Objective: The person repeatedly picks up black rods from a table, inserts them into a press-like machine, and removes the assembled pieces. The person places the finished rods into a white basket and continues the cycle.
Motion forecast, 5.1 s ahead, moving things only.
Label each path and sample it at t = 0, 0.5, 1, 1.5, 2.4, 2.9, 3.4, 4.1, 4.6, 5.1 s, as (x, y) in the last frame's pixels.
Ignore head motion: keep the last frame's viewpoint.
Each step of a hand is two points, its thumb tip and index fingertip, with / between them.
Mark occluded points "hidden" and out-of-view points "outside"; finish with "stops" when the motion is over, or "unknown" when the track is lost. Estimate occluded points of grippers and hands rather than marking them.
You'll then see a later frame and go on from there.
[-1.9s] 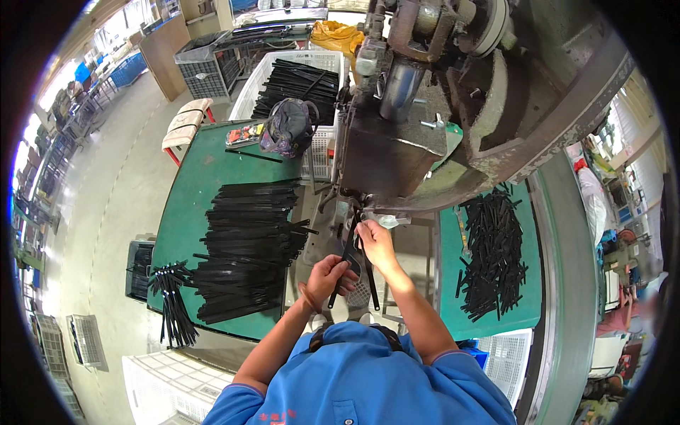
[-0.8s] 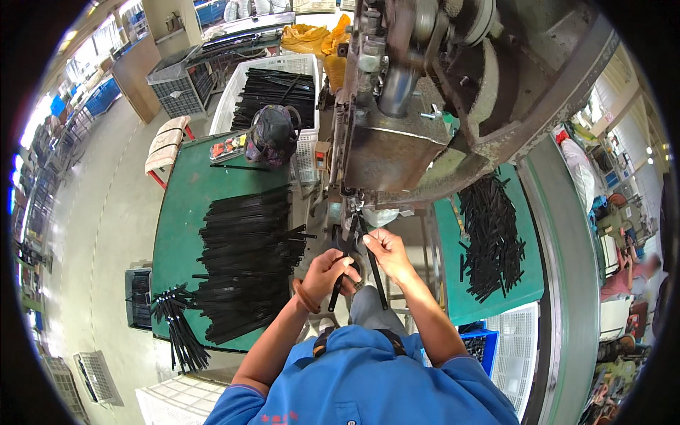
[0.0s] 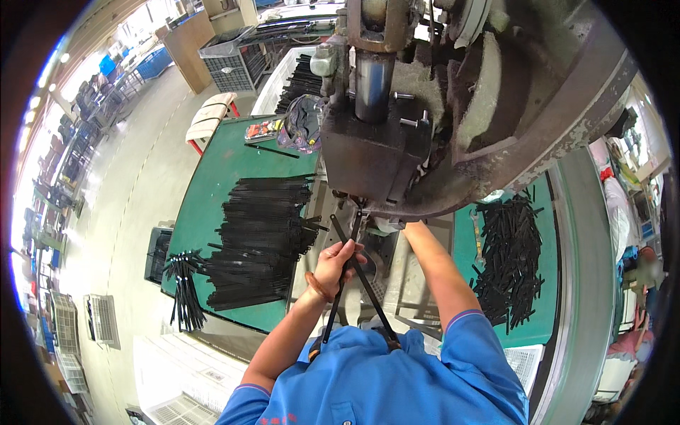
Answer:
pair of long black metal strips: (347, 255) (348, 256) (342, 249) (340, 258) (340, 264) (352, 257) (349, 256) (356, 254) (307, 265) (299, 283)
short black metal link: hidden hidden hidden hidden (489, 276) (372, 225) (370, 234) (380, 230) (334, 224) (316, 245)
short black metal link: hidden hidden hidden hidden hidden hidden hidden hidden (372, 246) (364, 224)
left hand: (350, 242)/(360, 249) (350, 242)/(358, 248) (342, 240)/(351, 244) (338, 245)/(346, 245) (340, 247)/(345, 250) (351, 245)/(359, 253) (353, 245)/(359, 254) (356, 247)/(362, 254) (308, 250)/(319, 255) (296, 273)/(306, 276)
right hand: (388, 194)/(390, 183) (375, 213)/(379, 202) (353, 207)/(355, 214) (498, 261)/(503, 260) (501, 264)/(500, 264) (376, 238)/(369, 247) (382, 249)/(372, 258) (384, 307)/(375, 307) (374, 230)/(373, 232) (365, 221)/(364, 227)

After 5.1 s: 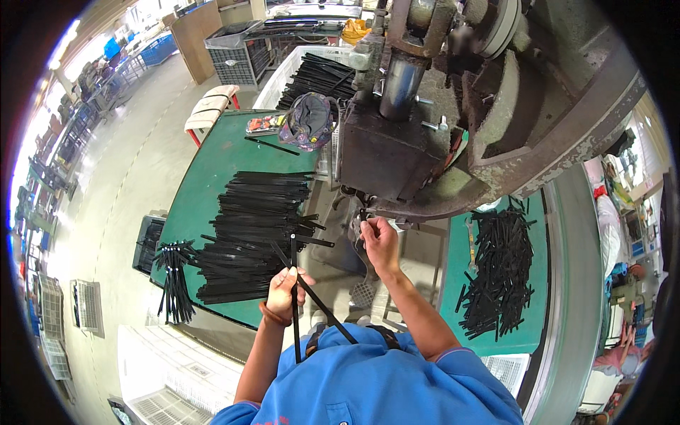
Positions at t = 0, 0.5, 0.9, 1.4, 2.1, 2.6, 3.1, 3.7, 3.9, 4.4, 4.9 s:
pair of long black metal strips: (295, 278) (297, 281) (328, 276) (335, 270) (365, 258) (364, 258) (370, 253) (252, 280) (230, 301) (167, 296) (173, 287)
short black metal link: (314, 241) (320, 236) (357, 242) (370, 243) (399, 234) (398, 237) (406, 229) (258, 236) (229, 262) hidden hidden
short black metal link: (363, 223) (347, 225) (347, 225) (344, 228) (344, 229) (344, 230) (348, 221) (215, 247) (190, 279) hidden hidden
left hand: (293, 268)/(302, 272) (295, 265)/(306, 271) (329, 265)/(338, 272) (337, 262)/(345, 269) (368, 248)/(374, 255) (369, 250)/(376, 255) (373, 248)/(382, 252) (253, 267)/(263, 255) (227, 293)/(237, 279) (179, 302)/(172, 297) (175, 278)/(172, 270)
right hand: (365, 220)/(363, 226) (383, 202)/(387, 192) (394, 186)/(396, 180) (362, 207)/(365, 217) (373, 291)/(366, 297) (369, 291)/(363, 297) (374, 290)/(368, 297) (377, 261)/(377, 260) (328, 276)/(327, 271) (266, 262)/(268, 247) (265, 262)/(266, 253)

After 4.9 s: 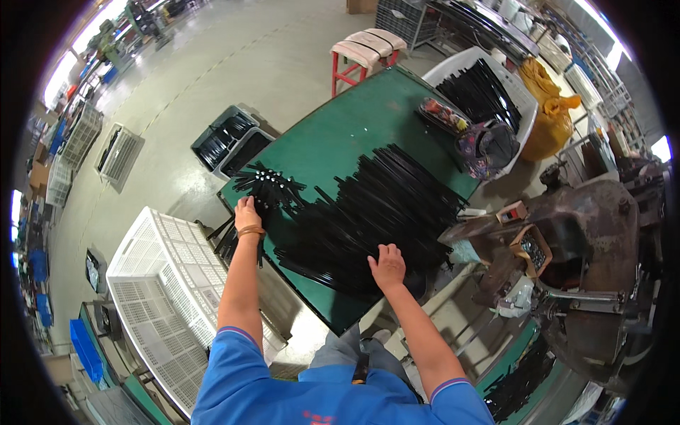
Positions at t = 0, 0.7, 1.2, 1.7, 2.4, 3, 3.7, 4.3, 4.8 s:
pair of long black metal strips: hidden hidden (396, 280) (476, 340) (449, 304) (483, 334) (477, 326) stops
left hand: (253, 208)/(253, 197) (329, 278)/(327, 265) (387, 280)/(388, 272) (457, 330)/(465, 320) (443, 291)/(447, 286) (498, 324)/(496, 325) (491, 313)/(491, 317) (484, 314)/(481, 319) (467, 328)/(465, 330)
right hand: (373, 259)/(382, 252) (384, 252)/(384, 249) (413, 290)/(408, 293) (492, 350)/(489, 348) (451, 351)/(452, 345) (518, 275)/(522, 269) (509, 304)/(513, 299) (502, 312)/(495, 312) (507, 303)/(499, 304)

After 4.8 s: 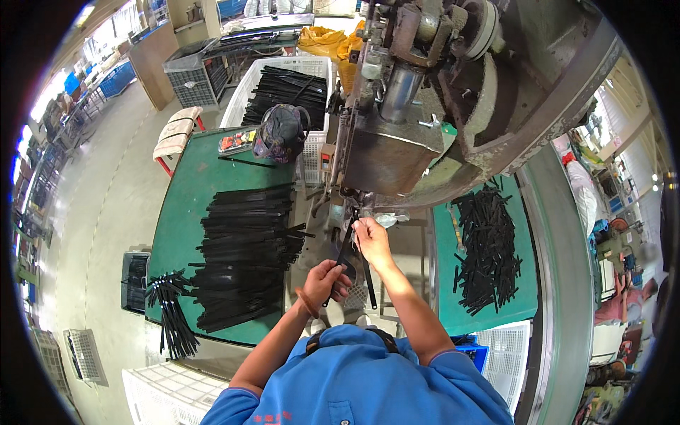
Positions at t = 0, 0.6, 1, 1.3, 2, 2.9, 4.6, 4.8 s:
left hand: (339, 266)/(345, 269) (338, 265)/(342, 268) (339, 263)/(343, 266) (338, 247)/(343, 252) (346, 240)/(351, 246) (342, 238)/(346, 246) (341, 251)/(344, 255) (346, 248)/(353, 253)
right hand: (357, 221)/(355, 227) (359, 240)/(360, 249) (363, 236)/(364, 245) (352, 274)/(355, 280) (369, 194)/(370, 192) (357, 208)/(362, 221) (478, 244)/(480, 245) (398, 238)/(398, 240)

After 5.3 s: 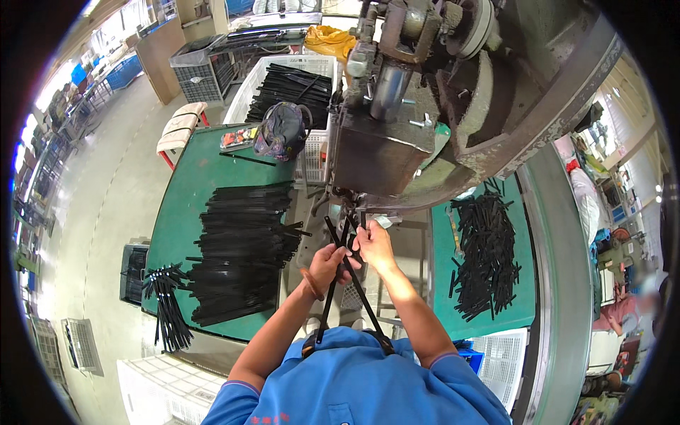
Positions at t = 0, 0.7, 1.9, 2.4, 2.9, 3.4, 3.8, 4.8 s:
pair of long black metal strips: (341, 256) (340, 257) (288, 293) (287, 294) (325, 283) (333, 273) (346, 263) (353, 257)
short black metal link: (360, 223) (367, 228) (291, 244) (290, 250) (343, 239) (358, 236) (377, 230) (387, 229)
short black metal link: hidden (382, 283) (353, 234) (338, 230) (338, 230) (340, 227) (331, 235) (330, 232)
left hand: (343, 248)/(349, 255) (345, 246)/(350, 255) (279, 281)/(290, 282) (277, 285)/(288, 287) (319, 277)/(328, 281) (330, 270)/(340, 274) (349, 255)/(356, 262) (358, 249)/(364, 257)
right hand: (360, 227)/(362, 230) (383, 279)/(378, 284) (351, 225)/(347, 237) (341, 234)/(339, 240) (363, 188)/(365, 183) (348, 212)/(352, 222) (385, 207)/(380, 207) (366, 287)/(354, 291)

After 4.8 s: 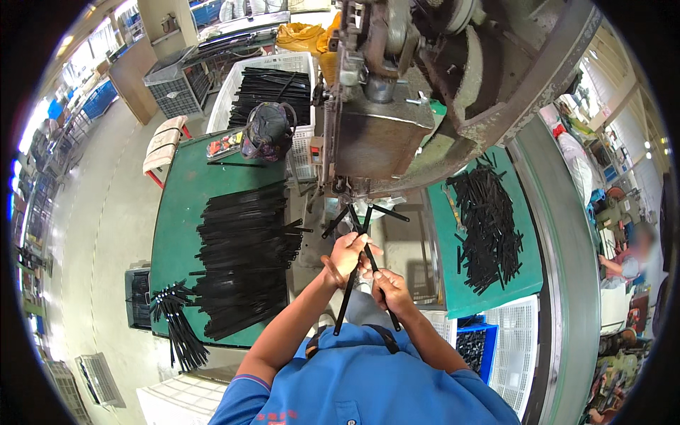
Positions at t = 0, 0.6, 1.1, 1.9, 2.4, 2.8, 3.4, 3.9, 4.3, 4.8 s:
pair of long black metal strips: (362, 244) (363, 240) (227, 330) (177, 337) (173, 335) (173, 335) hidden hidden hidden hidden
short black metal link: (390, 212) (392, 202) (213, 284) hidden hidden hidden hidden hidden hidden hidden
pair of long black metal strips: hidden hidden hidden hidden hidden (284, 279) (349, 253) (353, 257) (353, 252) (347, 256)
left hand: (364, 237)/(371, 243) (366, 233)/(371, 239) (227, 315)/(228, 318) (181, 333)/(171, 325) (222, 314)/(212, 308) (274, 265)/(279, 259) (349, 236)/(363, 236) (351, 243)/(363, 243) (352, 241)/(364, 242) (352, 281)/(356, 282)
right hand: (378, 273)/(366, 278) (380, 270)/(368, 276) (300, 291)/(297, 285) (259, 267)/(261, 263) (259, 271)/(256, 264) (295, 292)/(293, 292) (362, 183)/(364, 173) (369, 198)/(367, 190) (360, 203)/(359, 199) (355, 198)/(356, 187)

